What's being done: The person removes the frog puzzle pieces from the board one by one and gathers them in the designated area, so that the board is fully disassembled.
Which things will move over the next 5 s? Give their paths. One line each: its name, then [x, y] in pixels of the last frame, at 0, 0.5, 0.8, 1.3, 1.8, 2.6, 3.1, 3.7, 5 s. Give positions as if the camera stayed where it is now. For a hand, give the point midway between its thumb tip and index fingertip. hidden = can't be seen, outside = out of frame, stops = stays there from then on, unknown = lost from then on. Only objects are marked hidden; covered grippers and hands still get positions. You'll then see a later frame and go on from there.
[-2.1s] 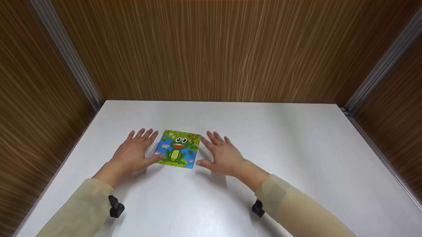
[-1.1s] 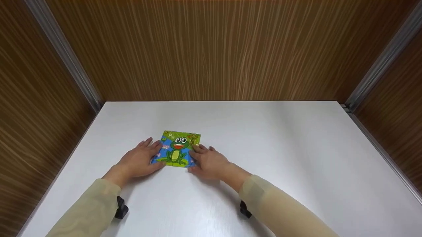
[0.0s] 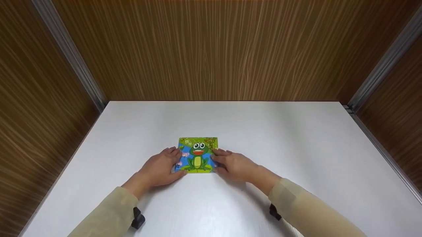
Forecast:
frog puzzle board: [197, 155] [209, 159] [213, 162] [218, 169] [220, 173] [221, 176] stops
green and blue corner puzzle piece: [187, 144] [197, 148] [202, 151] [205, 156] [207, 160] [208, 162] stops
frog eyes puzzle piece: [199, 144] [210, 147] [215, 150] [219, 156] [221, 160] [222, 163] stops
left hand: [187, 161] [199, 165] [203, 168] [208, 175] unknown
right hand: [217, 161] [229, 166] [234, 170] [239, 177] [241, 182] unknown

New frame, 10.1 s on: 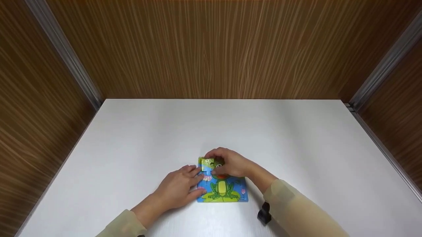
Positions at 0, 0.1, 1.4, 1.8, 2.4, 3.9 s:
green and blue corner puzzle piece: [208, 165] [208, 165] [208, 164] [208, 163] [212, 153] [255, 142]
right hand: [212, 164] [212, 164] [212, 164] [212, 162] [217, 152] [260, 139]

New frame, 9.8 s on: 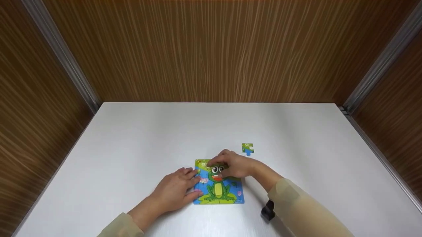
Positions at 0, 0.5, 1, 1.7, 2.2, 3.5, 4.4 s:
left hand: [205, 183] [205, 183] [205, 183] [205, 184] [205, 183] [213, 186] [213, 186]
right hand: [216, 170] [216, 170] [215, 165] [219, 168] [219, 166] [220, 164] [222, 160]

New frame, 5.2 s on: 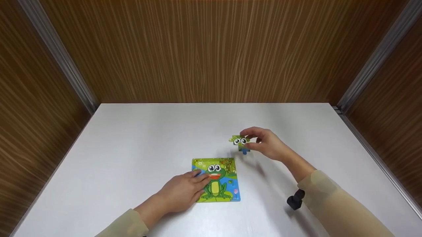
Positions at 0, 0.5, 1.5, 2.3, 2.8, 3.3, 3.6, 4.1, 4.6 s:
frog eyes puzzle piece: [239, 140] [251, 140] [262, 146] stops
right hand: [245, 139] [258, 137] [268, 143] [267, 145] [267, 145] [267, 145] [267, 145] [267, 145] [270, 139]

